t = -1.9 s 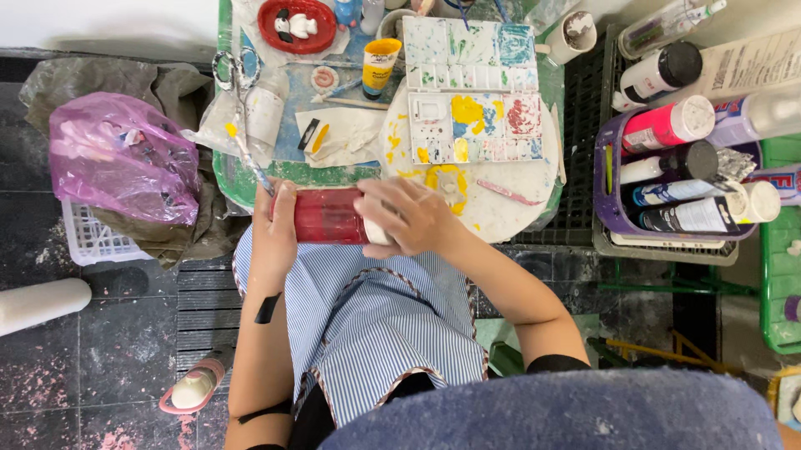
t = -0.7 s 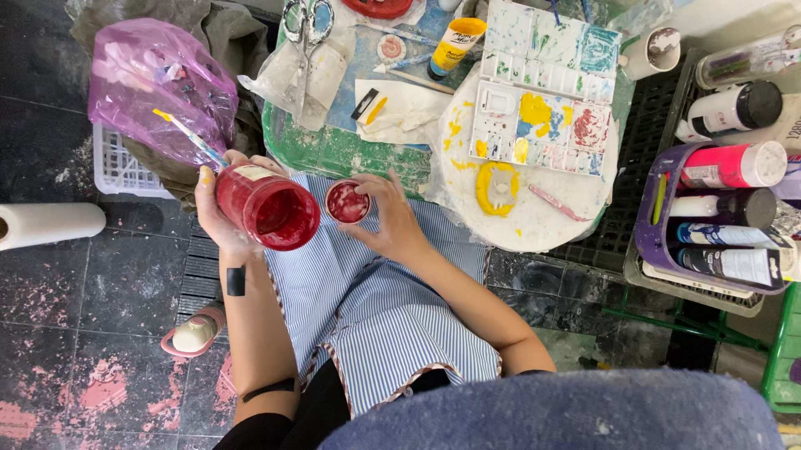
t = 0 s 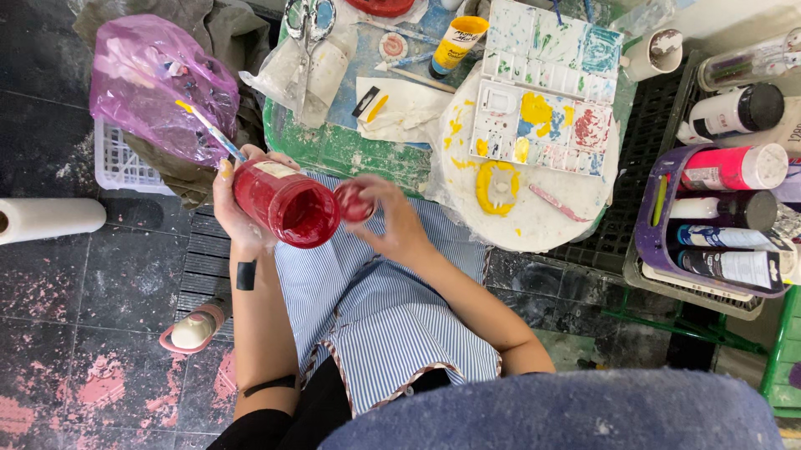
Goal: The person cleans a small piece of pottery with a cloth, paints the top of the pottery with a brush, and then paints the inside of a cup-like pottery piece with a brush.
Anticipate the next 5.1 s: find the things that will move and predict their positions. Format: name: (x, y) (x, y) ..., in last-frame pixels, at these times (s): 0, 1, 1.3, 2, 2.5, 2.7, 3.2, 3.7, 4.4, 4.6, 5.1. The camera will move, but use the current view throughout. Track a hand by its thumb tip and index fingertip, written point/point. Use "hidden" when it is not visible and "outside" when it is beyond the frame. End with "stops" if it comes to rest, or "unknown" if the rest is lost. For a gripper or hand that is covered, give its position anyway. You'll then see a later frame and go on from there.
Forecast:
red paint jar: (284, 202) (350, 238) (348, 230) (330, 211) (337, 213) stops
white jar lid with red paint inside: (353, 201) (367, 163) stops
blue-handled paintbrush: (222, 140) (344, 162) (430, 147) (451, 264) (378, 247) (362, 244) (360, 246) (361, 247) (361, 248) (369, 249) (424, 229)
left hand: (220, 162)/(259, 164) (317, 176)/(351, 178) (313, 176)/(352, 180) (292, 171)/(337, 172) (299, 173)/(339, 170) (299, 170)/(341, 169) (300, 167)/(345, 167) (302, 175)/(343, 176) stops
right hand: (347, 231)/(363, 196) (349, 178)/(337, 170) (428, 154)/(417, 147) (464, 303)/(449, 266) (383, 265)/(391, 251) (371, 264)/(370, 247) (369, 263)/(366, 249) (371, 265)/(364, 251) (371, 263)/(364, 250) (380, 257)/(375, 250) (452, 224)/(441, 222)

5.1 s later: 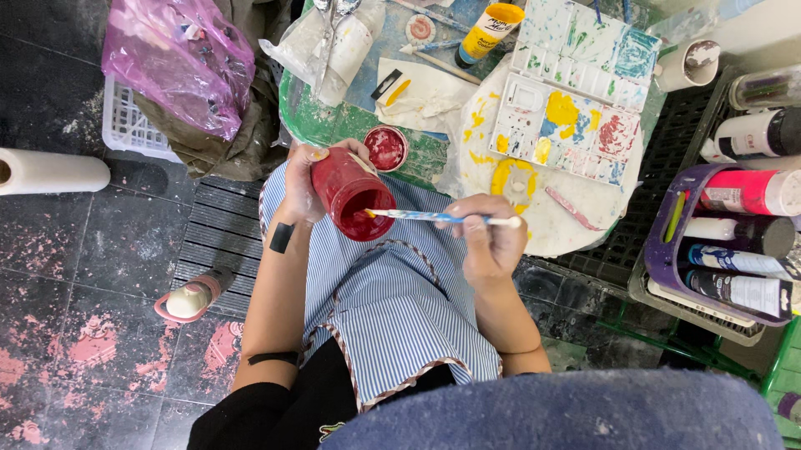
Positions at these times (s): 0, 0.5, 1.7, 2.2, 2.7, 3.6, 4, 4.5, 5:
red paint jar: (353, 194) (358, 193) (411, 176) (443, 172) (446, 170) (382, 171) (376, 169) (385, 177) (384, 176)
blue-handled paintbrush: (442, 217) (459, 211) (541, 180) (535, 179) (538, 180) (570, 176) (556, 172) (560, 173) (562, 173)
left hand: (322, 149)/(361, 156) (327, 151)/(365, 156) (374, 145)/(419, 148) (410, 139)/(451, 145) (411, 137)/(449, 140) (341, 132)/(385, 138) (330, 134)/(375, 140) (342, 142)/(385, 148) (341, 139)/(384, 148)
right hand: (472, 215)/(461, 212) (500, 209)/(488, 203) (550, 198)/(565, 196) (544, 195)/(554, 196) (553, 199)/(562, 199) (612, 192)/(600, 188) (587, 190)/(579, 182) stops

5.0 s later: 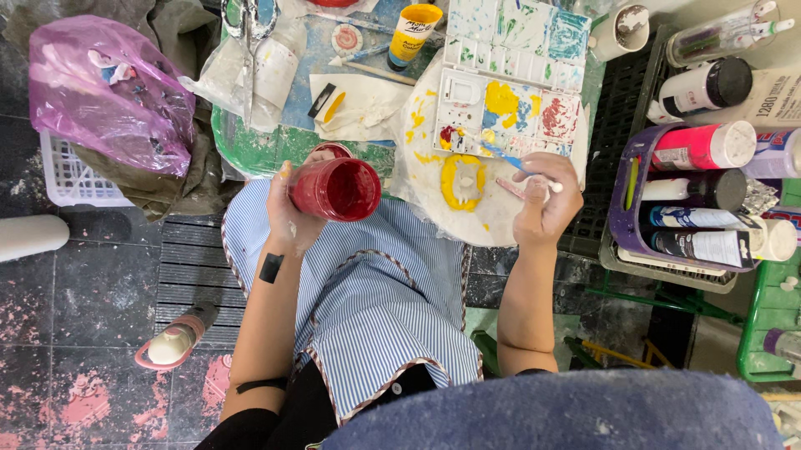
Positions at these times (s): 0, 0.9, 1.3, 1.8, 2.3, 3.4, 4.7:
red paint jar: (334, 189) (317, 181) (293, 180) (281, 182) (299, 190) (306, 191) (392, 189)
blue-handled paintbrush: (506, 157) (503, 153) (529, 159) (550, 168) (531, 164) (494, 166) (445, 195)
left hand: (280, 160)/(330, 160) (261, 156)/(313, 149) (234, 158)/(288, 145) (223, 164)/(275, 149) (246, 174)/(288, 159) (254, 175)/(295, 156) (347, 167)/(395, 157)
right hand: (535, 173)/(527, 164) (533, 172)/(528, 162) (554, 173)/(557, 168) (587, 186)/(584, 180) (571, 187)/(568, 178) (507, 182)/(521, 180) (441, 211)/(447, 207)

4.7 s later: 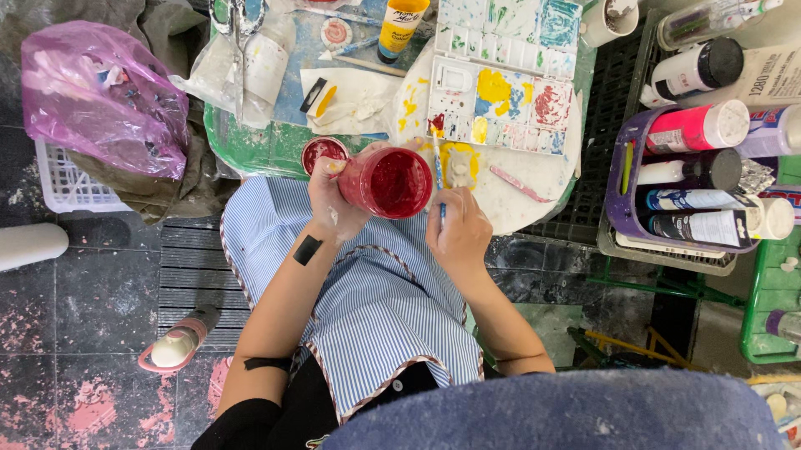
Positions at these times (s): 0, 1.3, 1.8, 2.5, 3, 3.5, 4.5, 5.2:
red paint jar: (386, 181) (372, 185) (361, 168) (478, 171) (454, 184) (476, 181) (474, 163) (473, 161)
white jar lid with red paint inside: (323, 154) (323, 154) (323, 154) (323, 154) (358, 144) (451, 181) (441, 161) (437, 159)
blue-handled paintbrush: (439, 185) (462, 179) (451, 169) (539, 143) (506, 157) (510, 150) (493, 135) (490, 133)
left hand: (339, 160)/(388, 149) (326, 161)/(377, 148) (320, 178)/(367, 155) (355, 178)/(314, 123) (368, 177)/(350, 117) (458, 221)/(465, 138) (467, 194)/(438, 117) (459, 193)/(442, 122)
right hand: (436, 202)/(441, 197) (476, 202)/(481, 197) (417, 226)/(442, 174) (450, 201)/(520, 169) (428, 217)/(495, 182) (439, 206)/(491, 185) (449, 187)/(479, 169) (457, 178)/(481, 164)

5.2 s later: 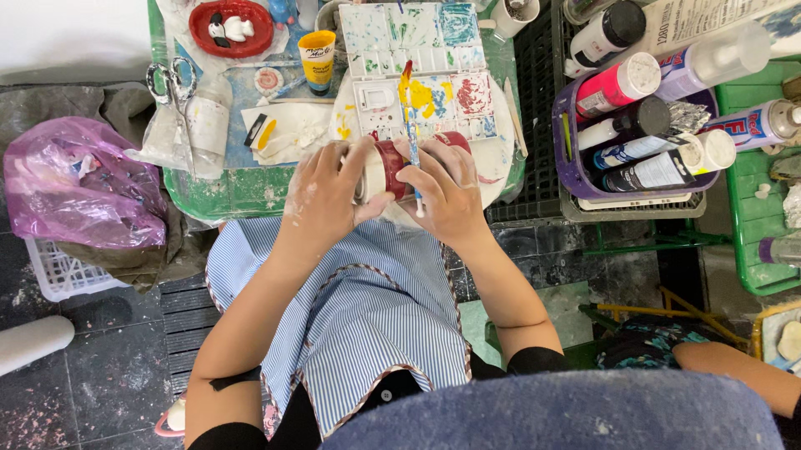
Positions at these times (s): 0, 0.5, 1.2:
left hand: (396, 200)/(365, 139) (385, 211)/(372, 143) (386, 220)/(373, 144)
right hand: (397, 186)/(407, 168) (394, 201)/(412, 162) (393, 215)/(413, 166)

